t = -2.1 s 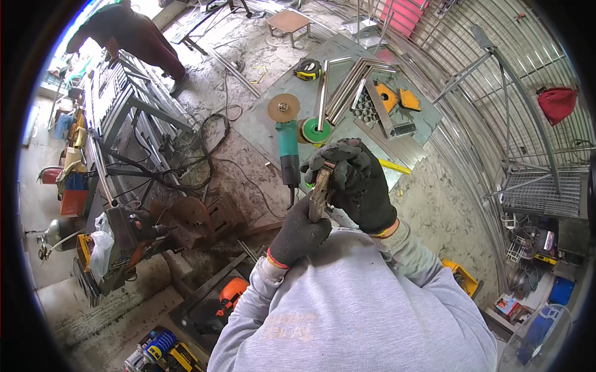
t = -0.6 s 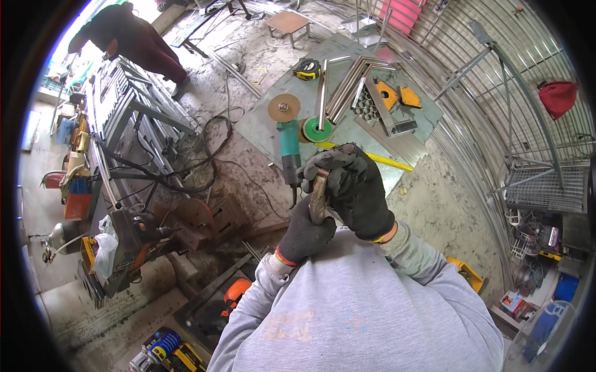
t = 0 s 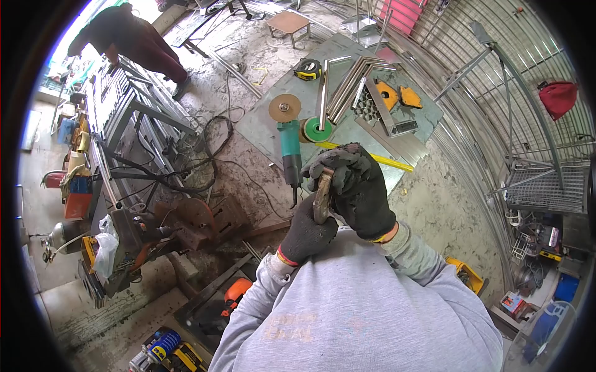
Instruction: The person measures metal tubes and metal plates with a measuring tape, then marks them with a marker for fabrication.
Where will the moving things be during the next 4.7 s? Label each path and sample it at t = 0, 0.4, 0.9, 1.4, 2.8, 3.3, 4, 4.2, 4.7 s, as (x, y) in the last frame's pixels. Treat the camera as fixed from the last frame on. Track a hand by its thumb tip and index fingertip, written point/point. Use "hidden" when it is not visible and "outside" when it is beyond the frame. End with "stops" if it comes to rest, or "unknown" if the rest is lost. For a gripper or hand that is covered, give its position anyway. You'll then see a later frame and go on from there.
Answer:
metal locking pliers: (321, 201) (320, 198) (304, 191) (303, 191) (317, 199) (320, 204) stops
small steel tube ring: (328, 172) (326, 167) (344, 139) (344, 136) (331, 166) (328, 175) (336, 175) stops
left hand: (331, 219)/(333, 194) (330, 219)/(334, 197) (322, 217)/(330, 190) (319, 218)/(328, 193) (327, 227)/(333, 208) (329, 228)/(336, 211) (327, 230)/(336, 208) (325, 229)/(335, 206) (322, 229)/(335, 201)
right hand: (329, 180)/(326, 162) (345, 169)/(327, 154) (352, 142)/(346, 124) (361, 139)/(349, 127) (338, 171)/(335, 155) (335, 181)/(326, 157) (343, 185)/(327, 165) stops

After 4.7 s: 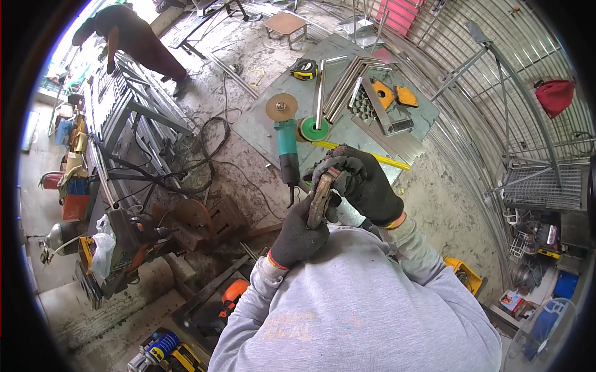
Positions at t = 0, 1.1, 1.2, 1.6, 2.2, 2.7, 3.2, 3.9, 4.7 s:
small steel tube ring: (333, 172) (335, 168) (332, 164) (336, 148) (329, 155) (328, 161) (325, 161) (324, 162) (321, 166)
right hand: (336, 181)/(326, 162) (333, 176)/(326, 162) (332, 172)/(322, 160) (335, 158)/(331, 143) (341, 155)/(335, 136) (335, 164)/(330, 154) (330, 166)/(326, 152) (337, 169)/(324, 153) (331, 174)/(315, 158)

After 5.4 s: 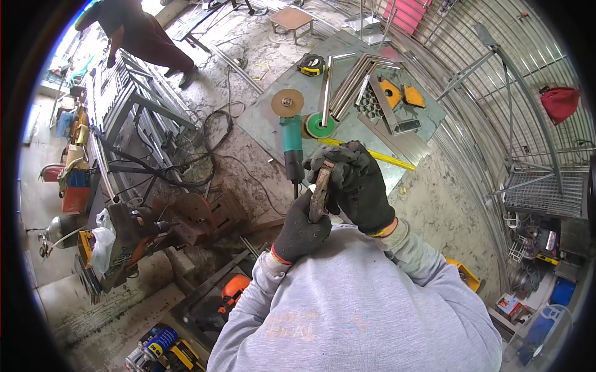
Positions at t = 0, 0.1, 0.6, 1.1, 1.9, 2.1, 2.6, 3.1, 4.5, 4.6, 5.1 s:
metal locking pliers: (319, 197) (318, 197) (322, 198) (322, 193) (312, 195) (305, 188) (299, 186) (293, 187) (301, 191) stops
small steel tube ring: (328, 165) (328, 165) (332, 166) (333, 161) (340, 140) (343, 141) (350, 143) (364, 187) stops
left hand: (324, 219)/(329, 202) (323, 219)/(330, 204) (326, 217)/(328, 203) (327, 218)/(333, 201) (323, 228)/(339, 196) (319, 223)/(329, 195) (309, 215)/(314, 193) (305, 214)/(311, 193) (313, 208)/(318, 197) (313, 208)/(317, 198) (318, 207)/(320, 194)
right hand: (342, 172)/(323, 155) (345, 171)/(325, 154) (343, 172)/(328, 156) (333, 169)/(324, 155) (350, 149)/(346, 127) (354, 147)/(347, 129) (360, 149)/(355, 134) (366, 187)/(363, 178) (365, 185)/(359, 175) (366, 185)/(361, 175) (366, 184)/(368, 176)

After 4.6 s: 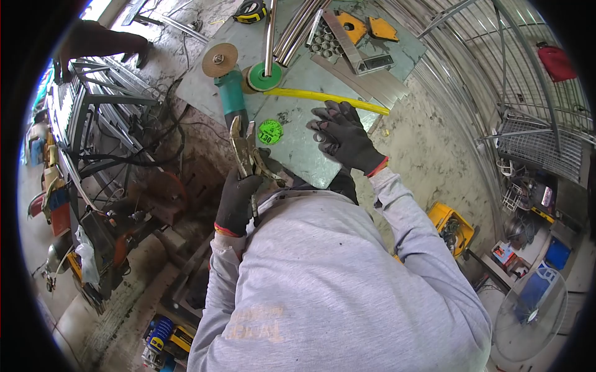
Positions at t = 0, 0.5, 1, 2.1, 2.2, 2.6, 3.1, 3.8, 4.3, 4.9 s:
metal locking pliers: (247, 156) (251, 156) (253, 154) (340, 96) (331, 103) stops
small steel tube ring: (319, 138) (324, 138) (327, 137) (378, 146) (377, 146) (364, 150) (360, 143) hidden hidden hidden
bent steel tube: (270, 34) (270, 34) (270, 34) (270, 34) (270, 34) (269, 23) (304, 31) (197, 165) (243, 187) (270, 207)
left hand: (257, 178)/(264, 163) (262, 176)/(267, 158) (264, 177)/(270, 156) (344, 104)/(331, 85) (340, 83)/(323, 69) (276, 35)/(264, 34) (308, 39)/(305, 35) (272, 169)/(269, 131) (307, 170)/(310, 143) (308, 179)/(309, 150)
right hand: (325, 138)/(318, 127) (327, 136)/(327, 127) (326, 135)/(328, 125) (371, 149)/(374, 138) (372, 150)/(375, 136) (362, 149)/(371, 130) (357, 149)/(363, 135) (321, 157)/(323, 137) (316, 164)/(325, 141) (321, 159)/(327, 142)

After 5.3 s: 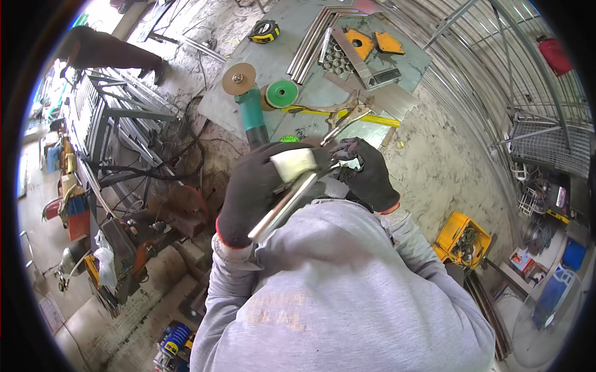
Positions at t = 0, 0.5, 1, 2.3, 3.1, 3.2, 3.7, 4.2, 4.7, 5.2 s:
bent steel tube: (303, 184) (315, 192) (321, 194) (335, 176) stops
left hand: (315, 183)/(318, 158) (320, 189)/(333, 167) (334, 197)/(341, 163) (329, 182)/(339, 162) (328, 184)/(332, 167) stops
right hand: (330, 173)/(336, 156) (326, 174)/(329, 159) (329, 181)/(336, 156) (333, 192)/(352, 156) (333, 186)/(353, 156) (332, 188)/(351, 159) (337, 189)/(351, 167) (336, 184)/(347, 163) (337, 183)/(349, 163) (333, 187)/(350, 165)

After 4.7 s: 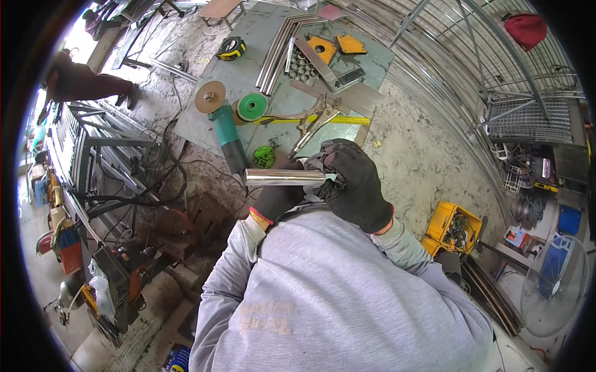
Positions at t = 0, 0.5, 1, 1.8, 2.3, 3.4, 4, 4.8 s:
metal locking pliers: (315, 123) (315, 123) (315, 123) (315, 123) (315, 123) (285, 95) (253, 170) (326, 157)
small steel tube ring: hidden hidden hidden hidden hidden (353, 109) (318, 106) (329, 110)
bent steel tube: (306, 178) (306, 177) (302, 180) (301, 180) (305, 153) (367, 78) (332, 79) (351, 86)
left hand: (305, 188)/(310, 173) (306, 189)/(308, 174) (303, 190)/(305, 175) (302, 191)/(305, 174) (313, 179)/(315, 160) (292, 110)/(288, 104) (274, 199)/(288, 199) (328, 210)/(334, 179)
right hand: (309, 182)/(319, 162) (306, 186)/(319, 163) (308, 184)/(318, 163) (305, 187)/(317, 161) (301, 171)/(309, 155) (343, 116)/(340, 93) (311, 118)/(309, 95) (322, 116)/(324, 94)

